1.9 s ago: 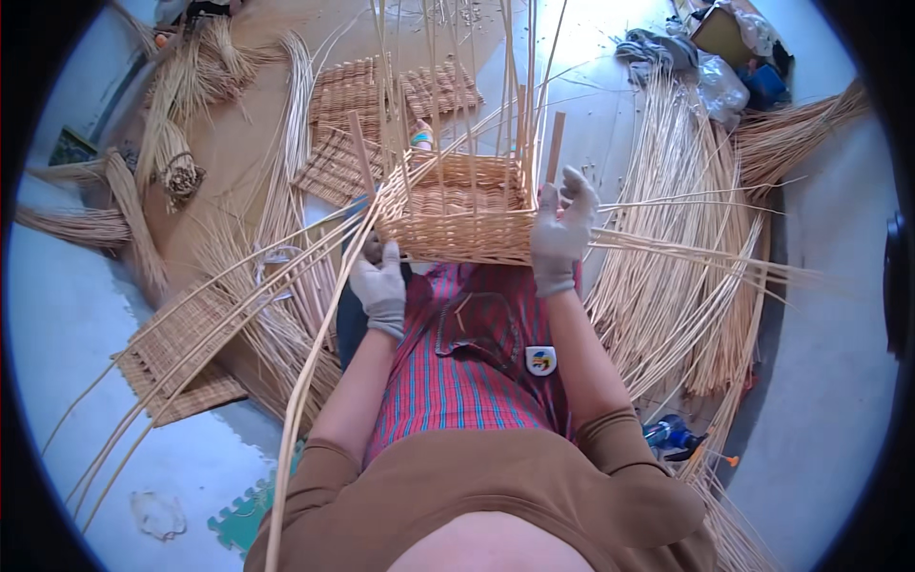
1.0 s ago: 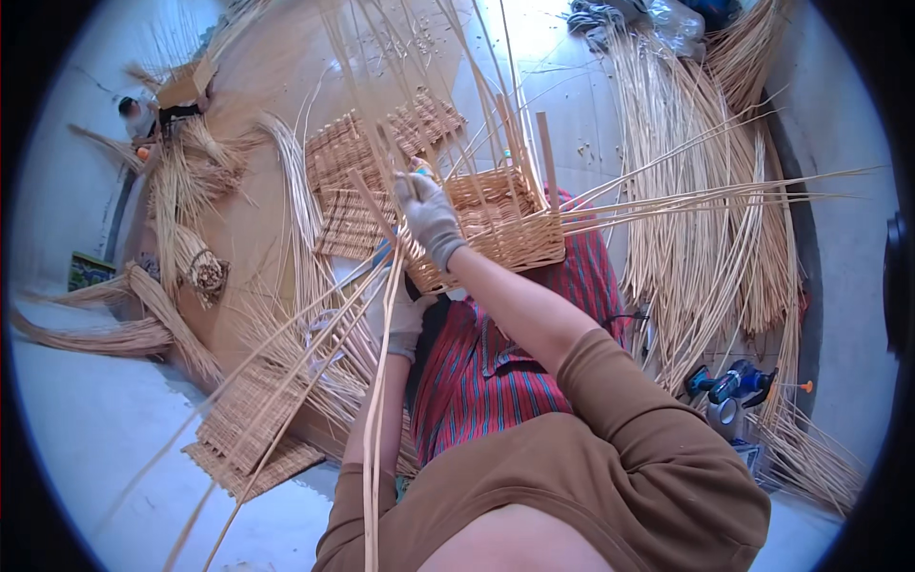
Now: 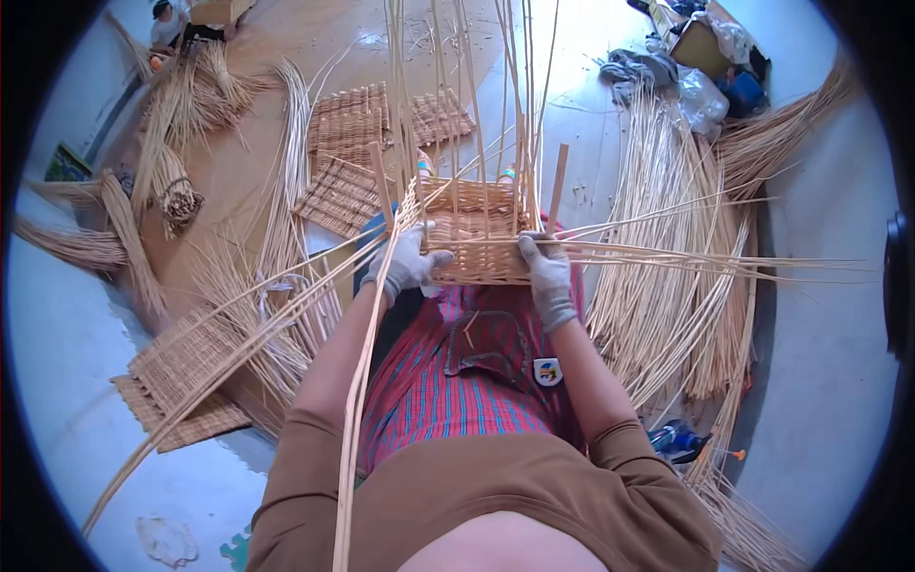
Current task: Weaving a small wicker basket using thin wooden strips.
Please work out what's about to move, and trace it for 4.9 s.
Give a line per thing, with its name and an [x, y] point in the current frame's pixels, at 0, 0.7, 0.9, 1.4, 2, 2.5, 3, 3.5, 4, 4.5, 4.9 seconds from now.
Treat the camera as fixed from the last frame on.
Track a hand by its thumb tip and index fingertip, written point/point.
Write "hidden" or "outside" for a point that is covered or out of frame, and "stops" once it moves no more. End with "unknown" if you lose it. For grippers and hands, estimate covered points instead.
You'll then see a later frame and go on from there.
left hand: [442, 250]/[432, 232] [452, 222]/[433, 238] [444, 217]/[429, 226] [494, 220]/[487, 221] [360, 268]/[356, 264] [363, 245]/[363, 226] [387, 245]/[382, 243] [420, 231]/[410, 224] [428, 253]/[423, 241] [472, 230]/[464, 237] [480, 201]/[460, 194]
right hand: [523, 243]/[518, 239] [536, 236]/[530, 228] [526, 224]/[521, 222] [522, 159]/[527, 125] [470, 279]/[475, 250] [400, 409]/[412, 400] [530, 237]/[528, 234] [418, 131]/[409, 90] [548, 236]/[543, 232] [541, 206]/[541, 192] [586, 230]/[586, 225]

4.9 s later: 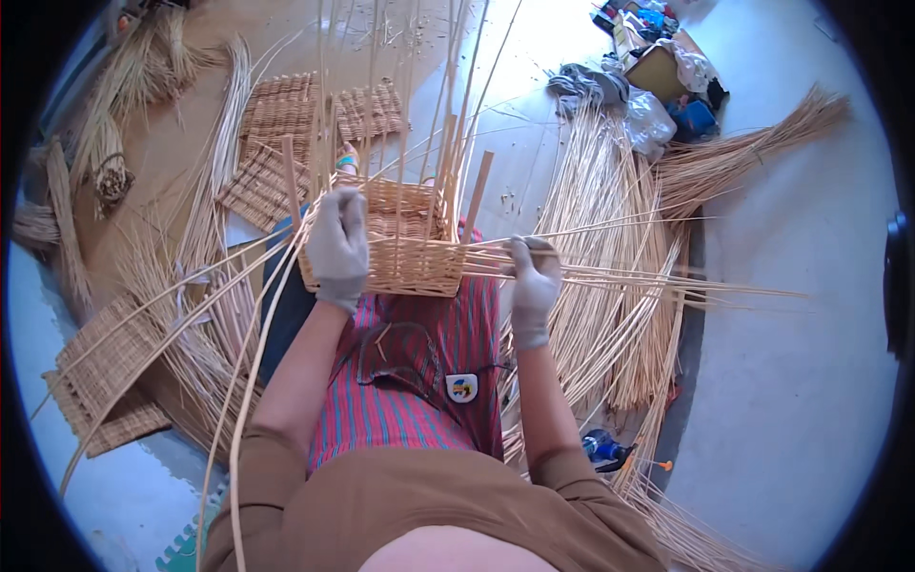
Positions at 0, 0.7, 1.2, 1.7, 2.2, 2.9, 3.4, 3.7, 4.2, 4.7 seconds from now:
left hand: [398, 206]/[379, 196] [374, 269]/[362, 243] [309, 279]/[289, 242] [316, 282]/[291, 258] [352, 240]/[343, 226] [413, 236]/[408, 226] [384, 239]/[380, 228] [277, 277]/[278, 277] [267, 286]/[259, 271] [275, 219]/[288, 207]
right hand: [508, 243]/[509, 238] [446, 221]/[447, 212] [310, 171]/[350, 163] [332, 182]/[345, 158] [422, 233]/[422, 223] [470, 226]/[473, 212] [457, 269]/[466, 244] [328, 322]/[313, 294] [254, 391]/[238, 372] [374, 278]/[383, 280]

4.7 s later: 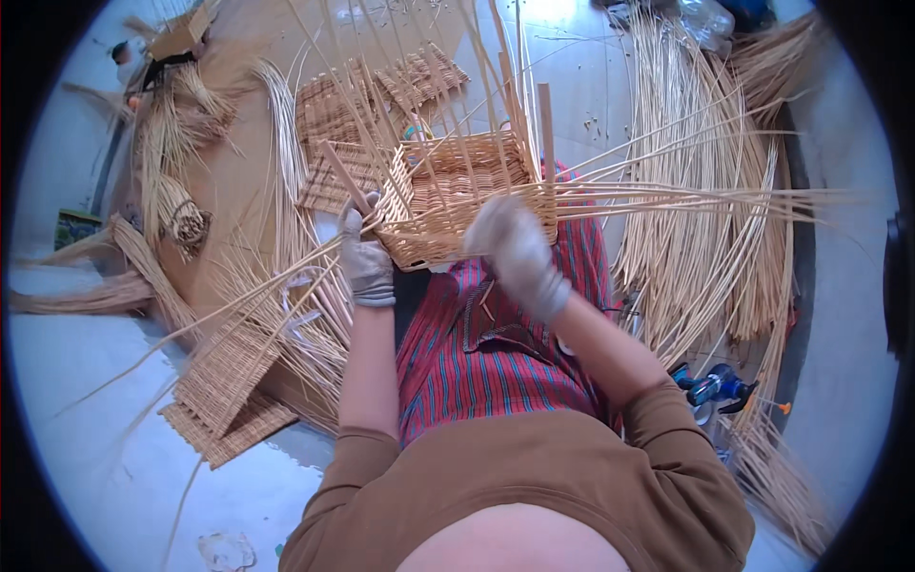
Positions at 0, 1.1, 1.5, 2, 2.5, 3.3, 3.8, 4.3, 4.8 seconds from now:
left hand: [348, 210]/[359, 194] [411, 224]/[404, 218] [457, 190]/[451, 206] [518, 175]/[508, 168] [549, 211]/[536, 149] [539, 86]/[521, 64] [481, 107]/[476, 80] [387, 231]/[376, 227] [377, 259]/[377, 243]
right hand: [463, 241]/[472, 241] [554, 191]/[550, 187] [480, 116]/[467, 86] [558, 105]/[556, 63] [629, 128]/[623, 116] [531, 165]/[551, 165] [525, 176]/[549, 168] [512, 165]/[527, 148] [405, 344]/[381, 347]

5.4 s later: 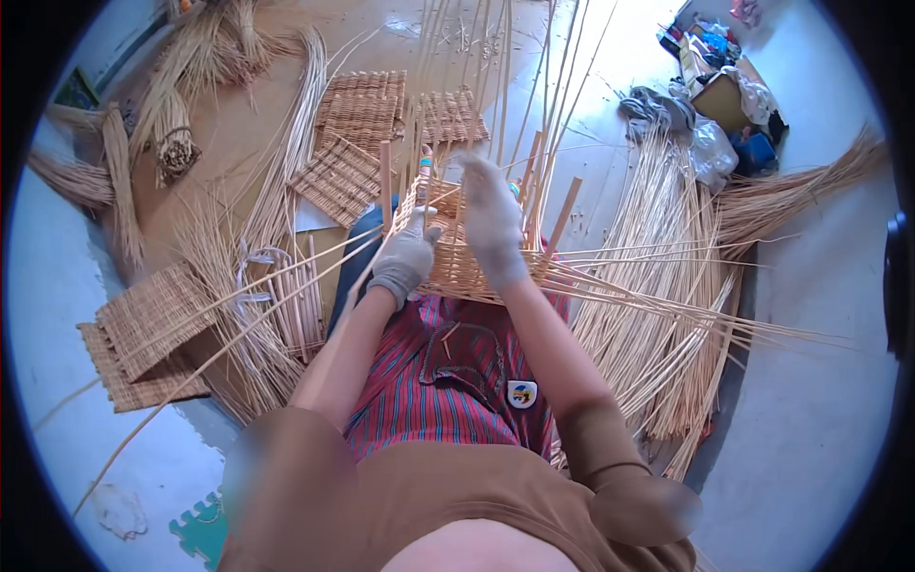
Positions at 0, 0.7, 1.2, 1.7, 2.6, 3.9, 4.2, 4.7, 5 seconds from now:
left hand: [435, 229]/[423, 211] [497, 237]/[488, 240] [396, 247]/[396, 236] [384, 218]/[370, 187] [408, 227]/[394, 219] [465, 222]/[454, 244] [470, 220]/[458, 241] [511, 268]/[530, 230] [505, 267]/[540, 241]
right hand: [480, 182]/[481, 162] [539, 199]/[558, 165] [501, 291]/[494, 287] [372, 364]/[377, 359] [502, 199]/[511, 171] [483, 188]/[510, 154] [492, 239]/[512, 212] [604, 249]/[607, 240] [611, 192]/[640, 163]

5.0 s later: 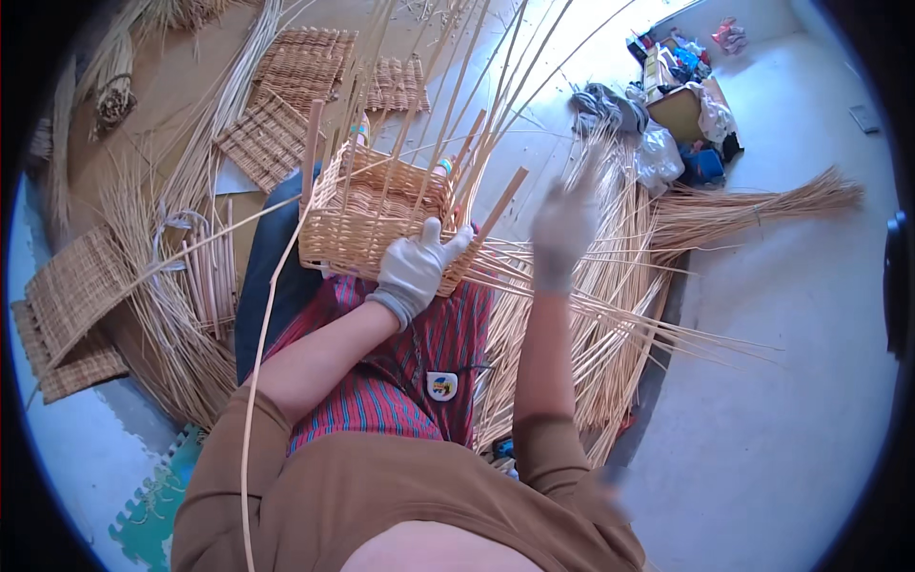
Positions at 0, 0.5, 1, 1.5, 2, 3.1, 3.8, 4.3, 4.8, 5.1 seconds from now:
small wicker basket: [380, 217] [401, 228] [398, 228] [395, 225] [391, 223] [389, 218] [391, 217] [380, 212] [394, 224] [383, 219]
left hand: [429, 249]/[470, 224] [307, 237]/[303, 194] [298, 232]/[297, 196] [298, 241]/[291, 204] [307, 238]/[301, 207] [405, 255]/[432, 217] [301, 220]/[321, 177] [335, 220]/[331, 207] [327, 205]/[323, 195] [331, 201]/[324, 193]
right hand: [555, 183]/[593, 158] [340, 132]/[386, 137] [357, 96]/[354, 102] [312, 88]/[338, 68] [421, 206]/[406, 207] [501, 250]/[511, 230] [266, 293]/[277, 285] [428, 201]/[431, 186] [344, 125]/[351, 81] [425, 194]/[441, 167]

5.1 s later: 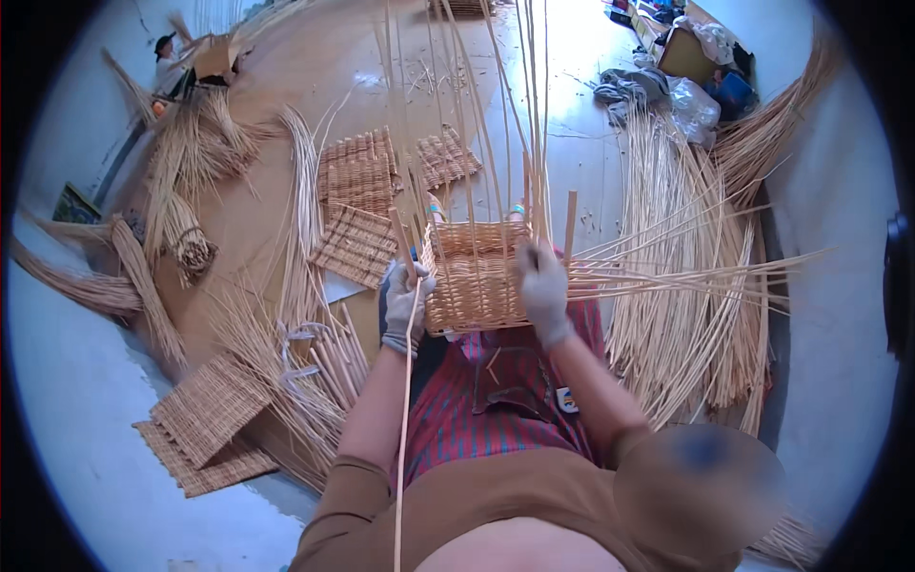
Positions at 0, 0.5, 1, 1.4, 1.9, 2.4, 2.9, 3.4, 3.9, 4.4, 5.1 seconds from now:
left hand: [432, 278]/[424, 273] [422, 276]/[414, 268] [481, 256]/[472, 267] [480, 256]/[470, 252] [533, 259]/[520, 240] [546, 276]/[537, 238] [564, 190]/[550, 171] [416, 286]/[404, 272] [457, 301]/[436, 261] [483, 290]/[482, 253] [561, 273]/[566, 231]
right hand: [504, 244]/[507, 218] [446, 265]/[444, 246] [498, 202]/[495, 180] [603, 260]/[598, 254] [610, 182]/[607, 175] [539, 267]/[539, 231] [544, 247]/[560, 244] [412, 341]/[373, 330] [505, 233]/[511, 218] [551, 238]/[548, 218] [553, 401]/[560, 373]

